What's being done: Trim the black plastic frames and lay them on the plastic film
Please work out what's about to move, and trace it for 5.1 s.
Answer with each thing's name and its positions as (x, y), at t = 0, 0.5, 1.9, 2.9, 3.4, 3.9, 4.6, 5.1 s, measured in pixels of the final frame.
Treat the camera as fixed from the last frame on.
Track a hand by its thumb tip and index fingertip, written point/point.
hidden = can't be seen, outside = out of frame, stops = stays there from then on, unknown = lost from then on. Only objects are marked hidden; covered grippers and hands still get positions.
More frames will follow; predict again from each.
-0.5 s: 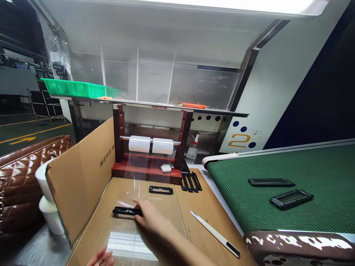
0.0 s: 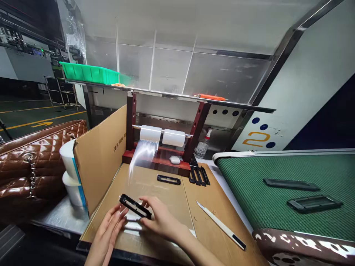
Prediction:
black plastic frame: (135, 206) (135, 207) (117, 252) (116, 247) stops
black plastic frame: (169, 180) (169, 180) (169, 180) (169, 180) (165, 181) (166, 179) (169, 195) (169, 260)
clear plastic film strip: (139, 170) (138, 173) (132, 194) (134, 190) stops
clear plastic film strip: (170, 162) (170, 162) (170, 162) (170, 162) (170, 162) (169, 163) (172, 170) (171, 198)
left hand: (118, 213)/(119, 205) (113, 211)/(114, 211) outside/(101, 257) unknown
right hand: (145, 222)/(138, 200) (145, 222)/(141, 198) (135, 265)/(123, 241) (130, 264)/(124, 235) (168, 184)/(165, 176) (169, 182)/(167, 175) (175, 202)/(169, 191) outside/(167, 249)

